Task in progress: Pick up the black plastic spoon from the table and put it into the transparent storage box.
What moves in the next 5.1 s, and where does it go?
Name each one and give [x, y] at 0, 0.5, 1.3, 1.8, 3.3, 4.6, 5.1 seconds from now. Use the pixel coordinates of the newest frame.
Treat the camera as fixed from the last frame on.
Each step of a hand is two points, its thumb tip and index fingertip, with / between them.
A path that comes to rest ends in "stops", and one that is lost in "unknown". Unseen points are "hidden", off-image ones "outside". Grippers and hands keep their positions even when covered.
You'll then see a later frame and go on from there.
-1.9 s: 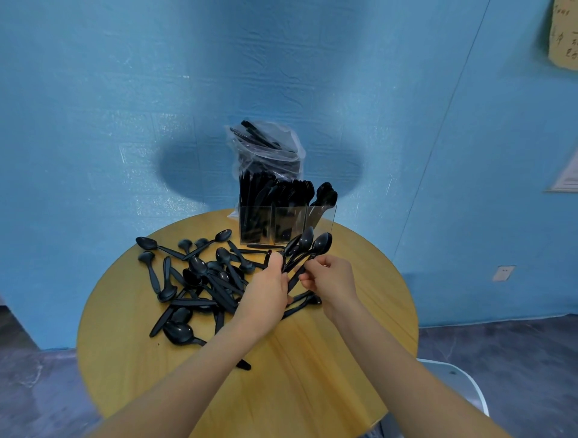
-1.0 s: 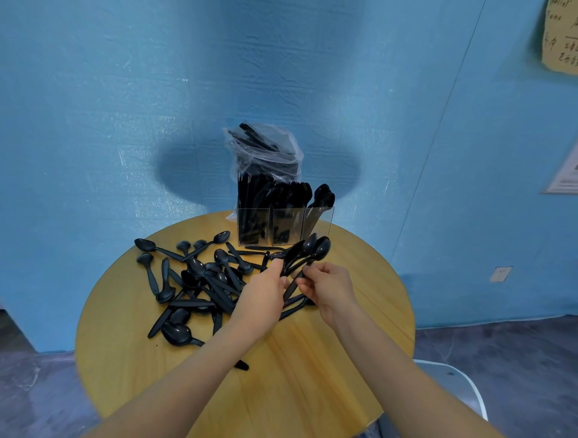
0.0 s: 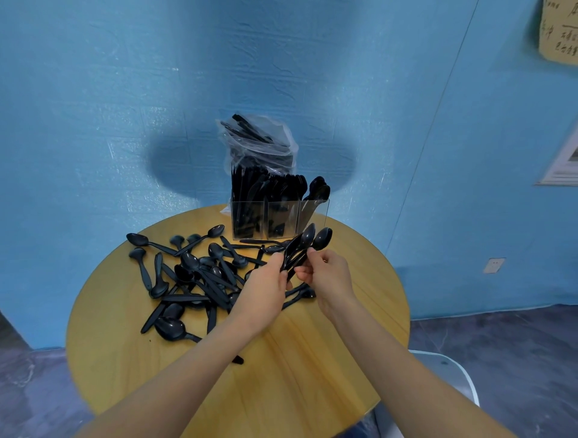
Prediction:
left hand: [285, 267]/[288, 271] [286, 272]/[294, 277] [274, 265]/[283, 270] [279, 262]/[289, 267] [290, 260]/[302, 264] [288, 259]/[300, 266] [309, 263]/[312, 270]
right hand: [311, 248]/[302, 256] [308, 256]/[304, 257] [305, 258]/[300, 255] [315, 263]/[306, 262] [319, 242]/[308, 241] [315, 238]/[313, 237] [316, 234]/[317, 245]

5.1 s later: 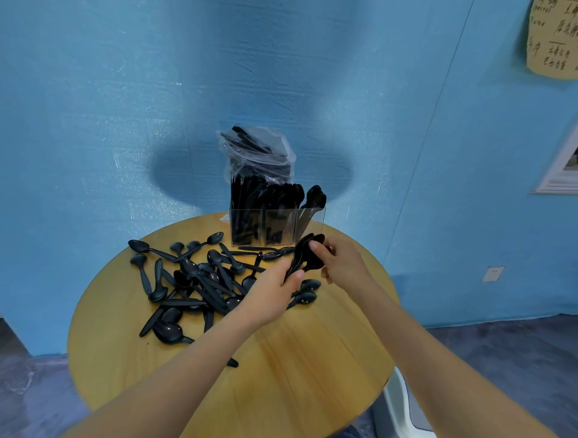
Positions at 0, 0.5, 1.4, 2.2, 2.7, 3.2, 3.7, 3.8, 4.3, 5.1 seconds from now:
bunch of black plastic spoons: [301, 256] [309, 250] [330, 186] [310, 207] [310, 207] [310, 207] hidden hidden hidden hidden
bunch of black plastic spoons: [294, 299] [294, 299] [294, 299] [293, 297] [298, 302] [278, 249] [239, 236] [241, 237] [258, 233] [167, 283]
black plastic spoon: [267, 249] [267, 249] [267, 249] [267, 249] [267, 249] [267, 249] [269, 252] [271, 250] [277, 233] hidden
left hand: [303, 268]/[305, 276] [313, 256]/[318, 266] [290, 241]/[302, 218] [299, 293]/[295, 268] [290, 293]/[293, 285] [273, 251]/[276, 260] [236, 239]/[245, 245] [238, 241]/[247, 246] [252, 239]/[261, 243] [169, 287]/[188, 293]
right hand: [311, 241]/[311, 251] [312, 232]/[309, 240] [343, 173]/[342, 168] [304, 276]/[302, 270] [310, 305]/[303, 289] [313, 241]/[304, 250] [277, 253]/[279, 245] [285, 249]/[280, 243] [288, 218]/[286, 213] [223, 282]/[235, 264]

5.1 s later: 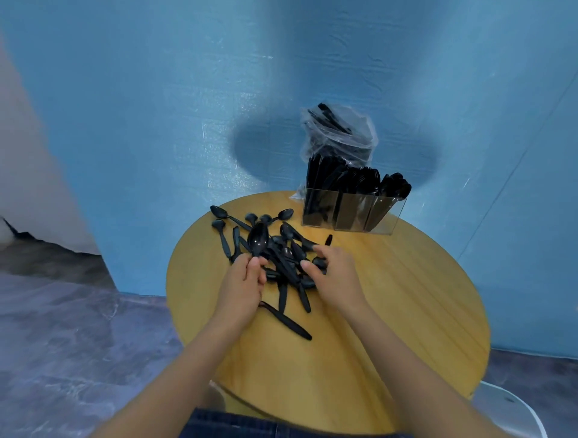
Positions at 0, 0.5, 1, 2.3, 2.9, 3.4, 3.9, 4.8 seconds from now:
bunch of black plastic spoons: [256, 249] [249, 252] [250, 250] [252, 251] [276, 236] [305, 221] [312, 217] [331, 218]
left hand: [255, 254]/[270, 262] [247, 258]/[261, 262] [247, 257]/[260, 262] [248, 259]/[260, 264] [273, 240]/[281, 247] [305, 219]/[313, 223] [309, 220]/[313, 223] [333, 214]/[338, 219]
right hand: [301, 258]/[312, 243] [308, 268]/[310, 254] [292, 260]/[296, 245] [297, 264]/[300, 263] [290, 244]/[293, 245] [311, 231]/[299, 230] [326, 230]/[323, 205] [338, 201]/[344, 203]

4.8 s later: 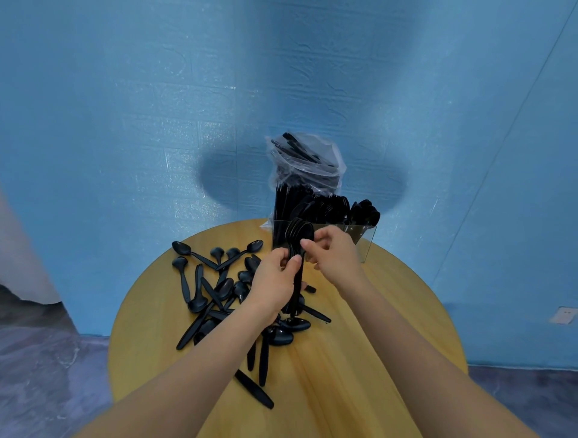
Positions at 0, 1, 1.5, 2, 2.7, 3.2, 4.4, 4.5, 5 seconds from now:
bunch of black plastic spoons: [296, 255] [385, 210] [365, 219] [359, 224] [359, 224] [359, 224] hidden hidden hidden
bunch of black plastic spoons: hidden hidden hidden hidden [272, 329] [273, 329] [312, 315] [314, 308] [270, 292]
left hand: [297, 252]/[303, 257] [344, 241]/[349, 222] [347, 241]/[358, 216] [312, 259]/[319, 243] [243, 333]/[248, 307] [246, 332]/[253, 309] [281, 312]/[297, 308] [297, 316]/[311, 314] [260, 300]/[269, 311]
right hand: [302, 237]/[309, 238] [413, 194]/[414, 192] [379, 204]/[374, 193] [340, 255]/[339, 244] [277, 327]/[288, 302] [292, 321]/[301, 308] [316, 311]/[330, 311] [318, 305]/[333, 306] [344, 301]/[329, 297]

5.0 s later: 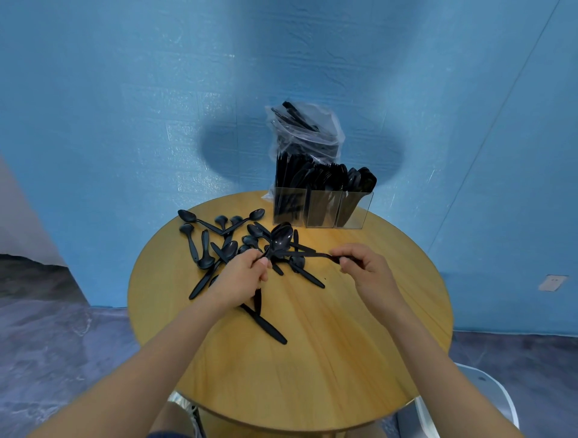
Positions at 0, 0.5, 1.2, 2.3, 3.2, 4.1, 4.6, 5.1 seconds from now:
bunch of black plastic spoons: [274, 248] [296, 253] [251, 246] [225, 240] [216, 244] [220, 244] [251, 237] [275, 235]
black plastic spoon: [305, 275] [305, 275] [293, 266] [233, 259] hidden hidden hidden hidden
black plastic spoon: hidden hidden hidden hidden [273, 271] [284, 266] [279, 267] [295, 270]
left hand: [265, 255]/[272, 266] [288, 260]/[294, 268] [255, 256]/[262, 264] [223, 242]/[237, 250] [217, 251]/[229, 259] [219, 251]/[230, 258] [256, 242]/[263, 251] [280, 241]/[292, 251]
right hand: [341, 255]/[328, 250] [317, 231]/[320, 231] [307, 271]/[306, 268] [239, 261]/[232, 257] [265, 266]/[271, 264] [277, 262]/[282, 266] [271, 266]/[279, 266] [280, 267]/[292, 268]

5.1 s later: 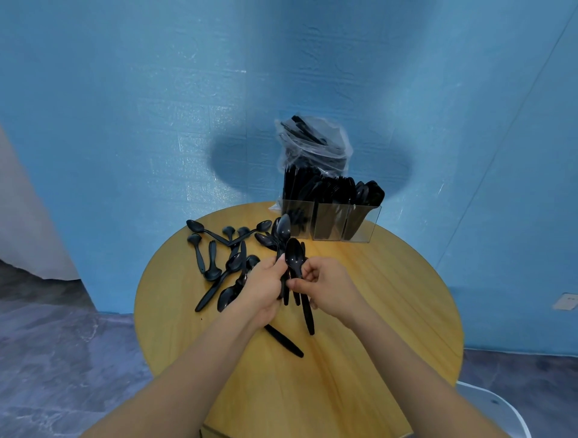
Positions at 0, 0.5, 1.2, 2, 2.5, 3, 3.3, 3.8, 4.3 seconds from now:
bunch of black plastic spoons: [282, 248] [297, 256] [304, 249] [335, 238] [354, 228] [393, 192] [388, 184] [369, 188] [364, 196]
black plastic spoon: [301, 284] [308, 260] hidden hidden hidden hidden hidden hidden hidden
left hand: [286, 255]/[298, 265] [296, 259]/[312, 264] [303, 253]/[311, 265] [336, 231]/[340, 250] [355, 226]/[361, 240] [350, 209]/[358, 195] [344, 219]/[358, 200] [346, 217]/[360, 196] [322, 223]/[331, 207]
right hand: [286, 281]/[298, 283] [301, 247]/[304, 241] [312, 235]/[320, 232] [346, 206]/[341, 205] [367, 203]/[357, 203] [412, 174]/[415, 175] [401, 166]/[403, 166] [373, 174]/[372, 176] [345, 194]/[344, 187]

